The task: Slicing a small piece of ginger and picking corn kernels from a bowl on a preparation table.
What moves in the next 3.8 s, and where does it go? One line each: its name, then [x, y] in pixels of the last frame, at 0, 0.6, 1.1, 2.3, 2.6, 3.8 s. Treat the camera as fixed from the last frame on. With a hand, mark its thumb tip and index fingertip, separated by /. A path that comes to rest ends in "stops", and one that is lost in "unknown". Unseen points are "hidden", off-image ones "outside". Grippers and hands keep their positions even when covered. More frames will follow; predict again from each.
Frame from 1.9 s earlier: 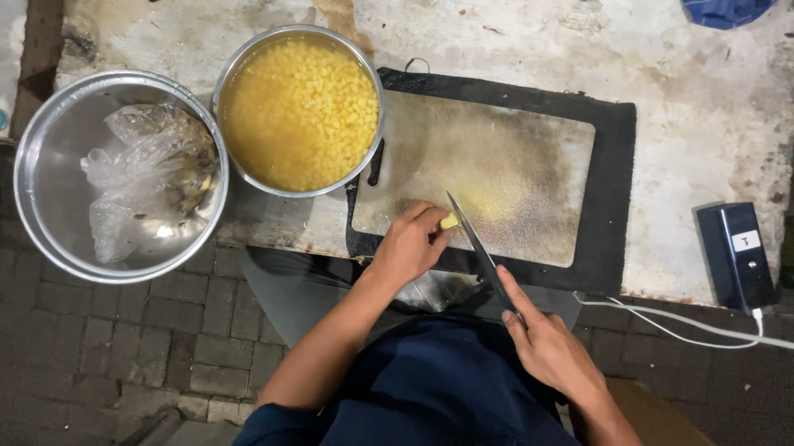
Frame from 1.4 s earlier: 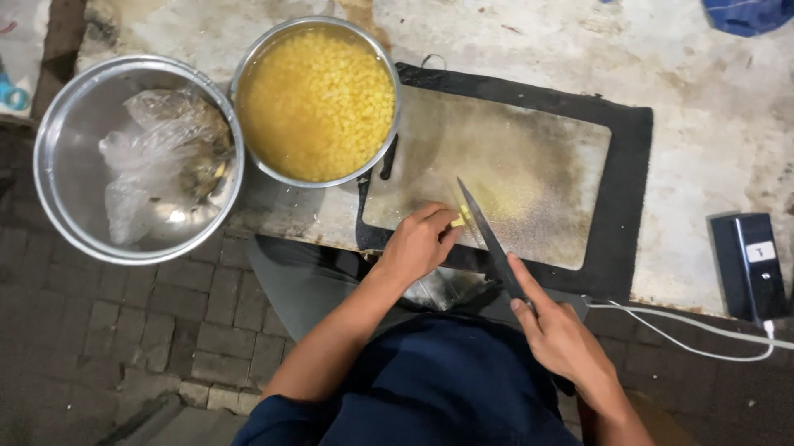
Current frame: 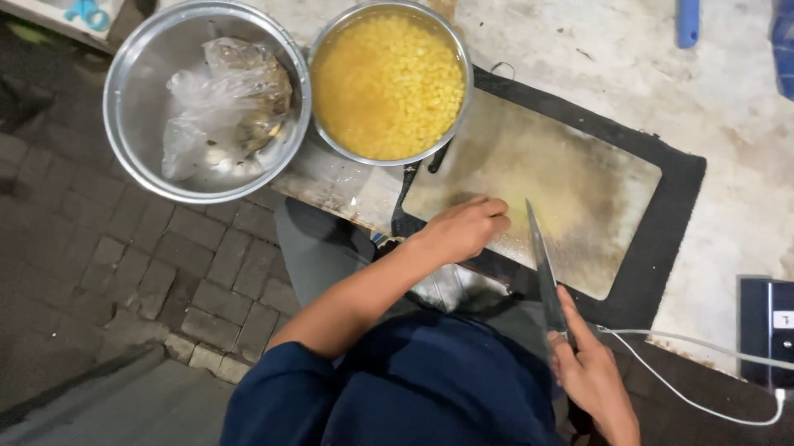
large kitchen knife with black handle: [548, 291] [506, 285] [509, 271] [494, 227] [500, 227] [573, 225]
left hand: [472, 228]/[489, 235] [495, 220]/[489, 230] [484, 206]/[487, 208] [390, 136]/[396, 120] [418, 161]/[401, 153] [419, 122]/[381, 39]
right hand: [556, 336]/[560, 284] [512, 315]/[520, 266] [514, 307]/[529, 249] [504, 269]/[514, 210] [503, 266]/[523, 209] [564, 255]/[600, 215]

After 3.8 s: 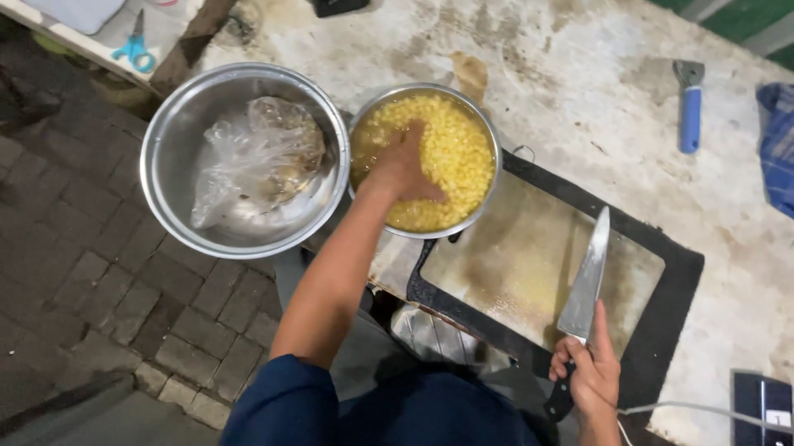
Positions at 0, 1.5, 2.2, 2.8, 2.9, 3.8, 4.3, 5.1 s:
large kitchen knife with black handle: [579, 310] [574, 310] [573, 312] [573, 311] [573, 310] [574, 313] [568, 327] [558, 353]
yellow ginger slice: hidden hidden hidden hidden hidden hidden [414, 173] [542, 298]
left hand: [444, 201]/[415, 119] [466, 140]/[476, 135] [410, 184]/[416, 133] [459, 139]/[436, 131] [452, 137]/[433, 119] [395, 180]/[406, 177] [411, 173]/[418, 172] [530, 306]/[537, 304]
right hand: [570, 339]/[606, 303] [568, 339]/[598, 296] [567, 339]/[597, 295] [567, 337]/[596, 295] [567, 337]/[596, 294] [565, 340]/[597, 298] [559, 360]/[590, 315] [569, 415]/[571, 363]

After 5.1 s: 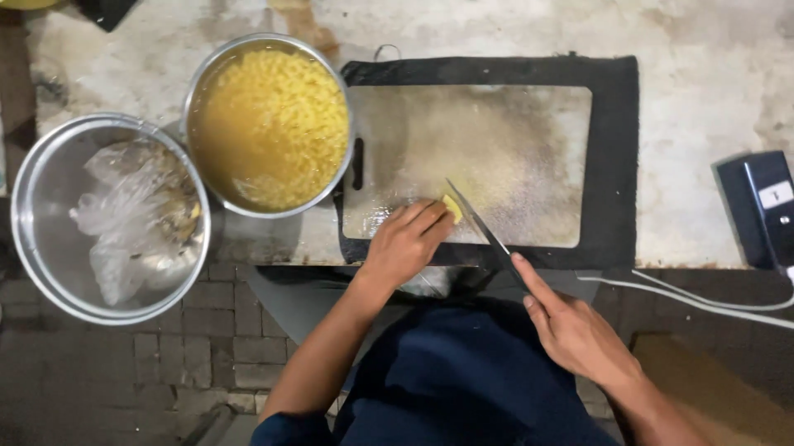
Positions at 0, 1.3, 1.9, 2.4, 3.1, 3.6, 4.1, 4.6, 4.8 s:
large kitchen knife with black handle: [500, 249] [489, 245] [489, 252] [530, 262] [497, 261] [490, 261] stops
yellow ginger slice: [452, 208] [450, 206] [448, 209] [456, 214] [442, 223] stops
left hand: [443, 222]/[450, 216] [443, 219]/[450, 216] [439, 222]/[445, 221] [446, 223]/[459, 204] [449, 235]/[437, 211] [446, 234]/[436, 213] [446, 239]/[432, 214] [443, 238]/[427, 216] [439, 238]/[424, 218]
right hand: [529, 304]/[518, 252] [529, 295]/[500, 249] [530, 300]/[501, 255] [546, 299]/[532, 247] [526, 319]/[511, 265] [522, 316]/[504, 262] [521, 311]/[504, 257] [518, 304]/[492, 253] [524, 314]/[499, 261]

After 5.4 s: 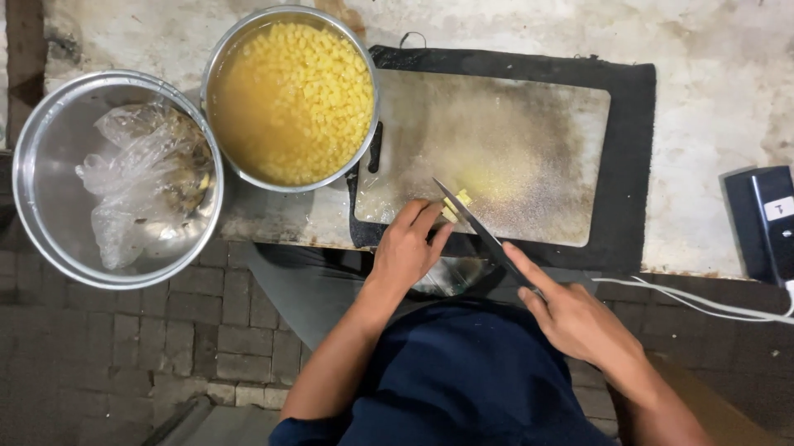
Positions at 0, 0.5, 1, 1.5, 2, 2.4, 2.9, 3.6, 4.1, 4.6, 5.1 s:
large kitchen knife with black handle: [500, 249] [490, 253] [521, 269] [485, 265] [422, 224] [499, 258] [510, 260] [515, 259] [505, 251] [500, 256] [501, 259]
yellow ginger slice: [455, 206] [455, 203] [457, 202] [452, 201] [351, 137] hidden hidden hidden hidden hidden hidden
left hand: [449, 224]/[440, 206] [448, 223]/[441, 208] [447, 222]/[454, 186] [453, 216]/[448, 186] [365, 152]/[334, 119] [297, 95]/[259, 62] [316, 112]/[290, 51] [300, 44]/[300, 40] [287, 143]/[286, 122] [269, 129]/[275, 110] [273, 115]/[279, 89]
right hand: [529, 297]/[506, 247] [518, 298]/[495, 246] [531, 299]/[524, 249] [489, 290]/[483, 239] [441, 258]/[415, 192] [510, 291]/[504, 226] [522, 301]/[520, 243] [526, 299]/[525, 240] [524, 294]/[516, 236] [515, 299]/[510, 241] [514, 299]/[509, 242]

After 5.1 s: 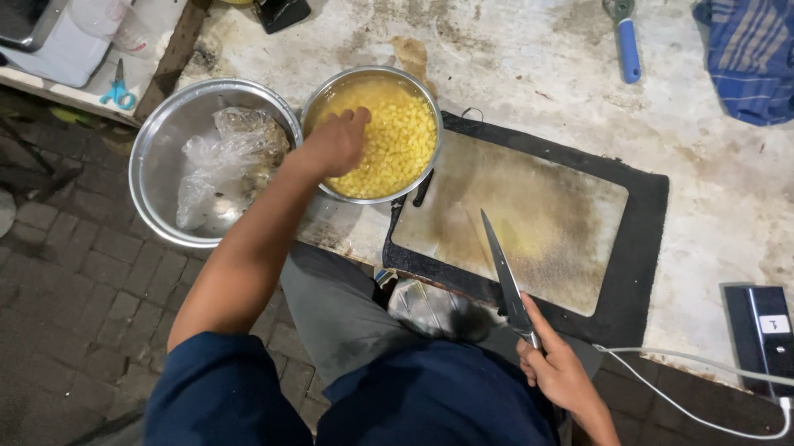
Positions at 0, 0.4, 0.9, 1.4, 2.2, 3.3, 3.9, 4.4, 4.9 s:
large kitchen knife with black handle: [515, 304] [513, 301] [533, 288] [525, 301] [518, 303] [518, 298] [514, 299] [513, 301] [522, 304]
small yellow ginger piece: hidden hidden [465, 216] [489, 250] [488, 249] [477, 242] stops
left hand: [360, 136]/[368, 119] [364, 143]/[359, 144] [467, 217]/[470, 223] [476, 249]/[482, 250] [476, 249]/[480, 253] [475, 252]/[479, 233] [472, 253]/[476, 234] stops
right hand: [520, 343]/[525, 291] [521, 342]/[523, 292] [538, 326]/[542, 287] [539, 355]/[537, 304] [531, 353]/[529, 301] [533, 349]/[531, 298] [530, 355]/[529, 300] [526, 352]/[525, 298] [532, 345]/[530, 292]

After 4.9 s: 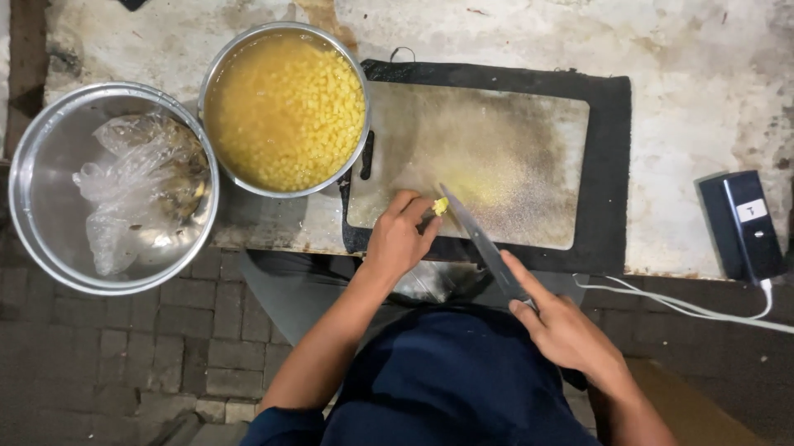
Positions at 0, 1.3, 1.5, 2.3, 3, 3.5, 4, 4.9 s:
large kitchen knife with black handle: [496, 264] [460, 263] [477, 274] [464, 276] [504, 239] [494, 245] [494, 239] [488, 248]
left hand: [436, 220]/[434, 203] [290, 76]/[308, 62] [304, 61]/[321, 57] [270, 123]/[272, 116] [431, 200]/[435, 195] [445, 220]/[453, 209] [451, 219]/[453, 214] [444, 217]/[451, 215]
right hand: [514, 304]/[502, 249] [473, 293]/[461, 236] [488, 303]/[482, 247] [482, 308]/[469, 254] [518, 281]/[516, 233] [521, 296]/[507, 247] [528, 288]/[505, 241] [521, 293]/[497, 246]

